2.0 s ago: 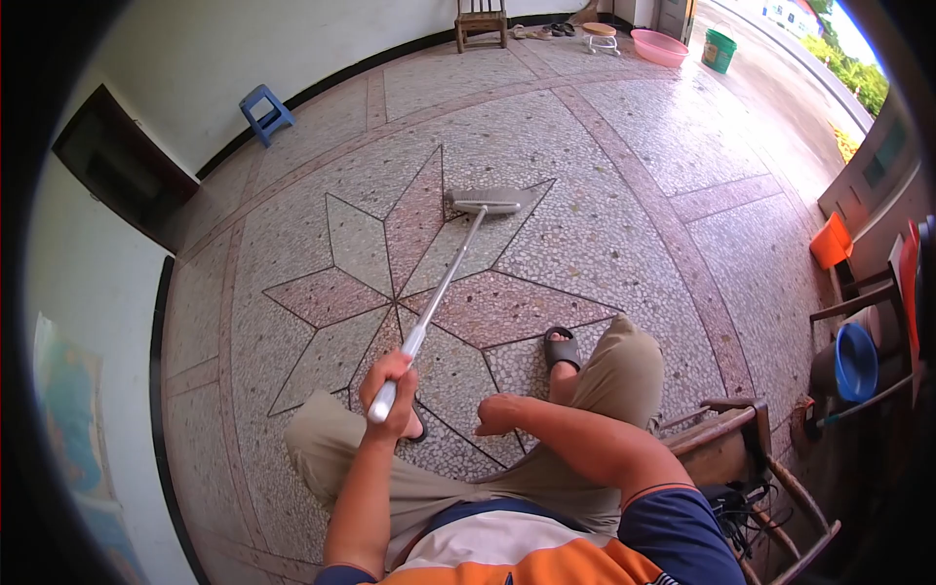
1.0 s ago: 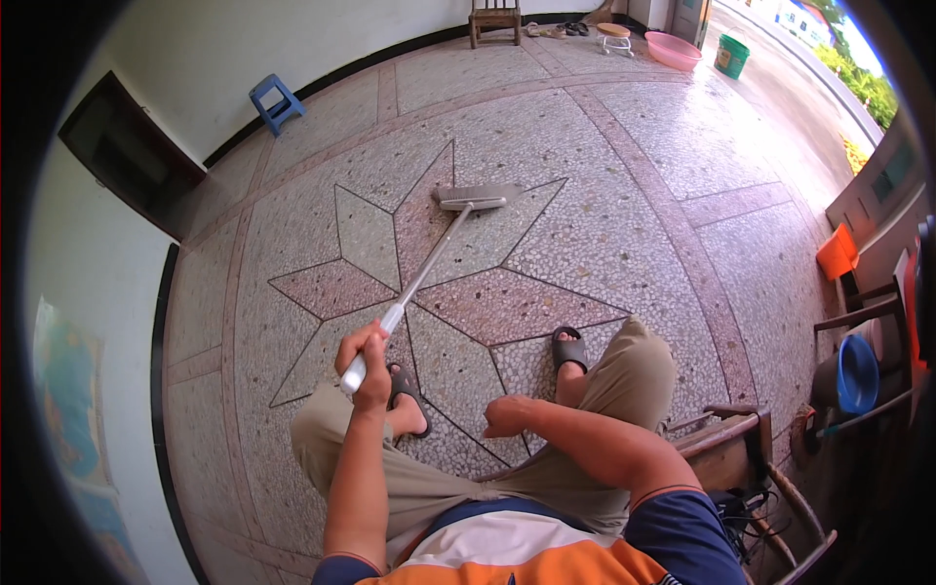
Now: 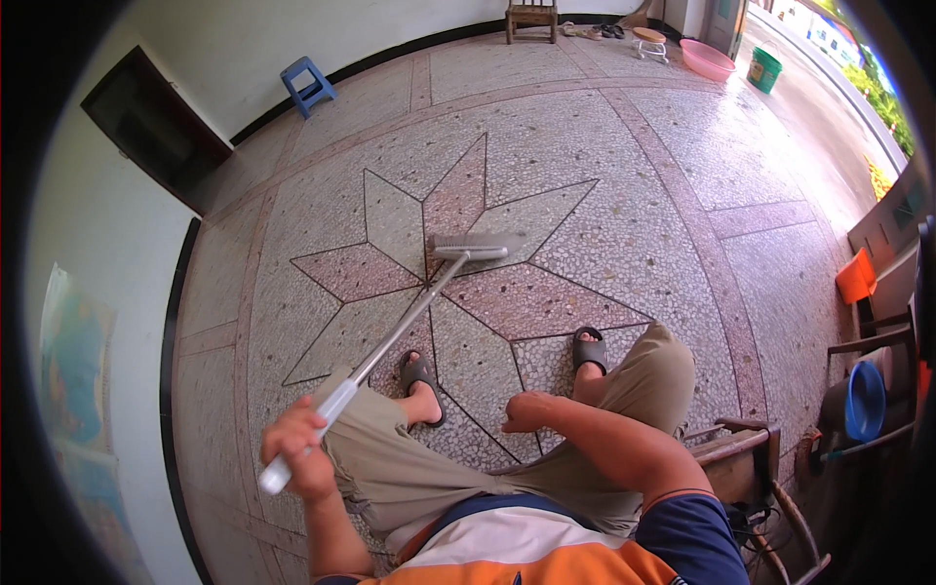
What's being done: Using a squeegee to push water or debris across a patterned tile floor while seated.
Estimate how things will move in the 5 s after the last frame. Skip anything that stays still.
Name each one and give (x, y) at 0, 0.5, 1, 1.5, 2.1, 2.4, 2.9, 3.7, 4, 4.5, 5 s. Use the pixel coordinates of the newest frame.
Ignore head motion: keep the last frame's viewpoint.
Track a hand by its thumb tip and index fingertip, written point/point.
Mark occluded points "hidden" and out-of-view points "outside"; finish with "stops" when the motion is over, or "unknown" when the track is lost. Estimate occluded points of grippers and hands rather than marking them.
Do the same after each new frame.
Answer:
long-handled floor squeegee with white grip: (399, 331) (413, 293) (436, 217) (404, 293) (368, 343) (385, 281) (386, 245) (321, 351) (337, 304) (346, 262) (299, 340)
left hand: (288, 437)/(299, 444) (338, 370)/(345, 377) (427, 253)/(419, 257) (359, 375)/(357, 377) (266, 469)/(280, 449) (326, 339)/(333, 343) (368, 292)/(366, 294) (213, 442)/(231, 447) (273, 369)/(282, 369) (323, 308)/(322, 308) (210, 409)/(226, 415)

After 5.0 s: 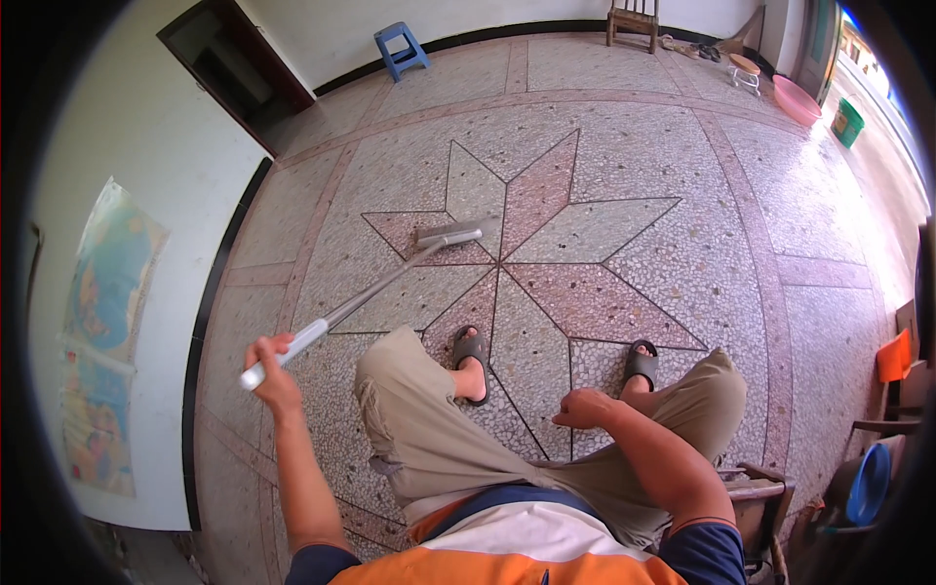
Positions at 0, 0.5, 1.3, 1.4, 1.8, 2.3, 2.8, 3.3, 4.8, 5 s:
long-handled floor squeegee with white grip: (373, 290) (369, 305) (405, 231) (406, 240) (414, 317) (430, 277) (454, 210) (465, 261) (525, 213) (527, 251)
left hand: (260, 340)/(276, 349) (246, 367)/(266, 374) (377, 271)/(377, 269) (373, 279)/(373, 279) (286, 414)/(304, 413) (317, 344)/(330, 348) (414, 255)/(414, 255) (404, 331)/(404, 330) (509, 273)/(502, 271) (497, 340)/(489, 339)

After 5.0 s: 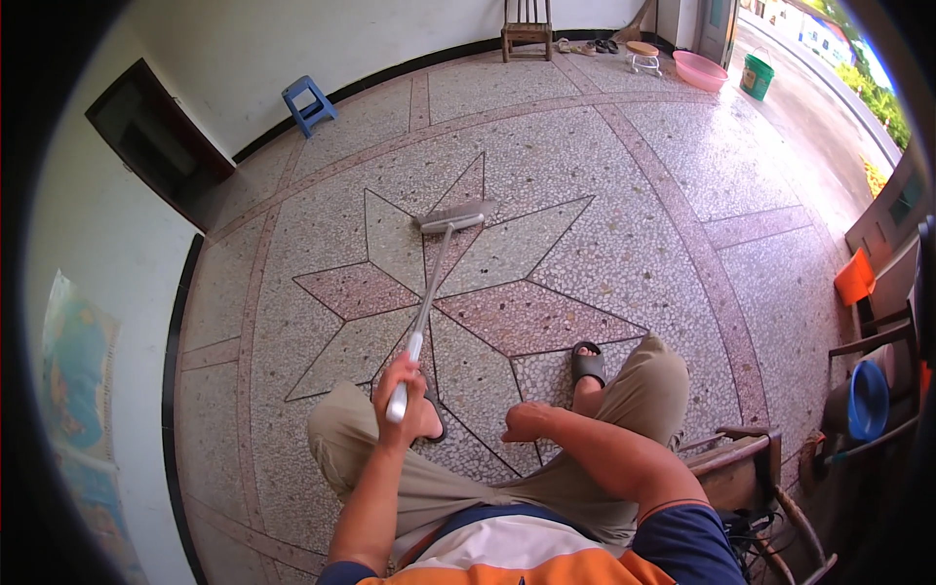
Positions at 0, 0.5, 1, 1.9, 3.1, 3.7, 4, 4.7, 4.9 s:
long-handled floor squeegee with white grip: (430, 290) (409, 370) (461, 262) (462, 315) (508, 220) (490, 321) (455, 355) (551, 248) (557, 220)
left hand: (421, 379)/(414, 380) (319, 537)/(333, 504) (450, 333)/(442, 337) (429, 432)/(419, 433) (491, 267)/(484, 267) (439, 437)/(428, 433) (305, 487)/(323, 459) (523, 311)/(516, 309) (539, 268)/(533, 266)

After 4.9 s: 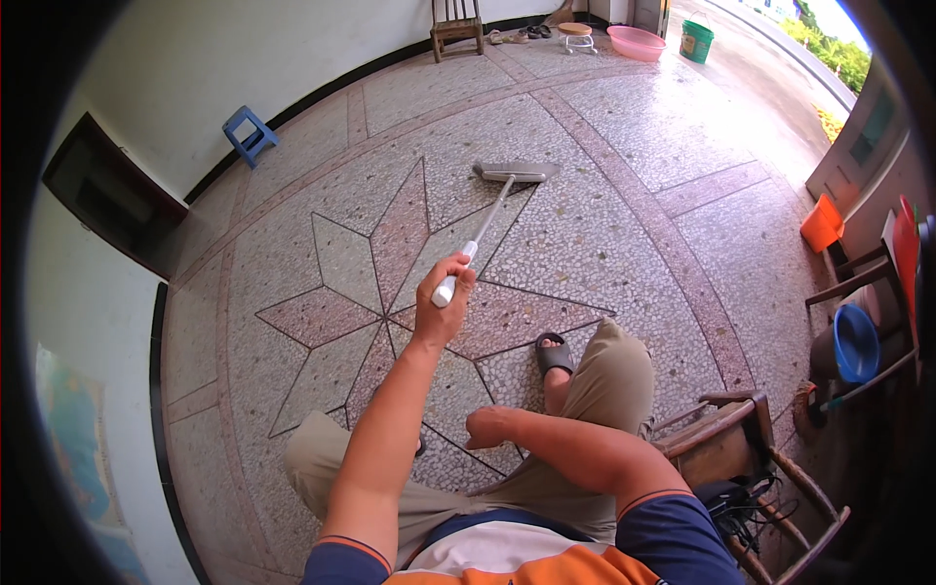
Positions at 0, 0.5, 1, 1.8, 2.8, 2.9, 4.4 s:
long-handled floor squeegee with white grip: (487, 221) (474, 297) (442, 372) (537, 231) (434, 375) (438, 369) (393, 376)
left hand: (474, 273)/(469, 272) (437, 399)/(430, 400) (346, 523)/(359, 503) (525, 298)/(516, 296) (361, 552)/(359, 525) (369, 533)/(367, 512) (330, 523)/(334, 508)

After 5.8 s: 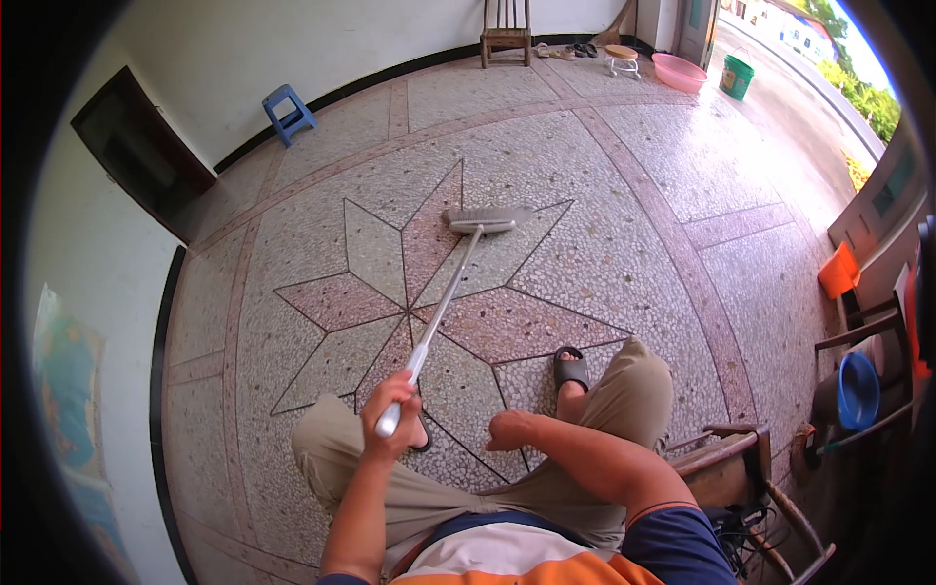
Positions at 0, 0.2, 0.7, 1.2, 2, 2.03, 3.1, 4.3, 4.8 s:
long-handled floor squeegee with white grip: (445, 300) (404, 341) (402, 332) (428, 251) (348, 383) (345, 386) (389, 257) (348, 365) (370, 275)
left hand: (418, 398)/(407, 401) (337, 471)/(336, 459) (339, 432)/(342, 438) (429, 312)/(420, 318) (246, 514)/(263, 495) (236, 524)/(255, 503) (381, 314)/(377, 317) (301, 485)/(301, 474) (369, 332)/(364, 335)

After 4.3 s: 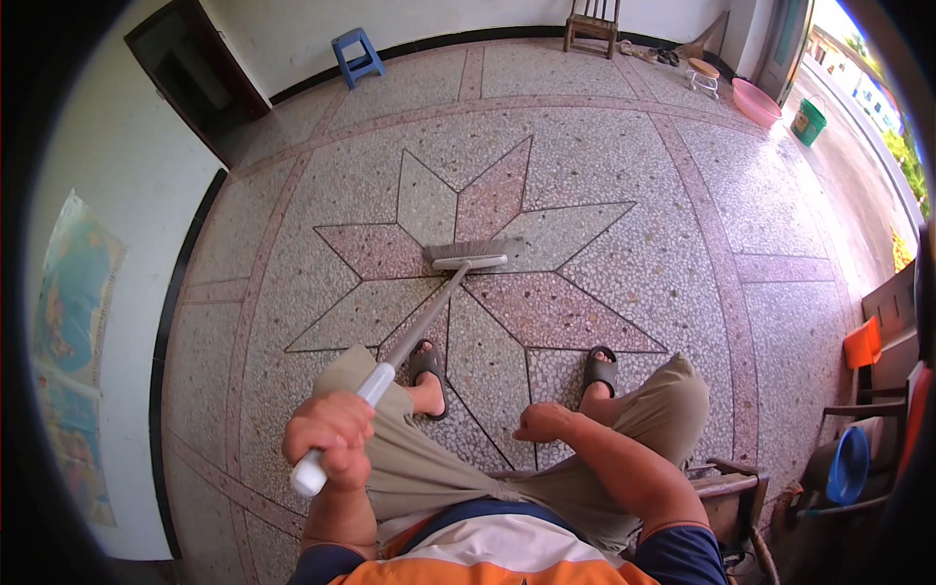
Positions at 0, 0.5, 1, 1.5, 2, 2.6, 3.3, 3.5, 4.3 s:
long-handled floor squeegee with white grip: (418, 328) (437, 231) (403, 278) (352, 341) (392, 271) (391, 251) (331, 340) (343, 315) (367, 238)
left hand: (339, 456)/(335, 439) (424, 291)/(418, 294) (361, 361)/(354, 366) (215, 444)/(233, 434) (323, 327)/(329, 329) (351, 305)/(351, 306) (210, 421)/(230, 426) (241, 382)/(256, 388) (340, 273)/(340, 274)

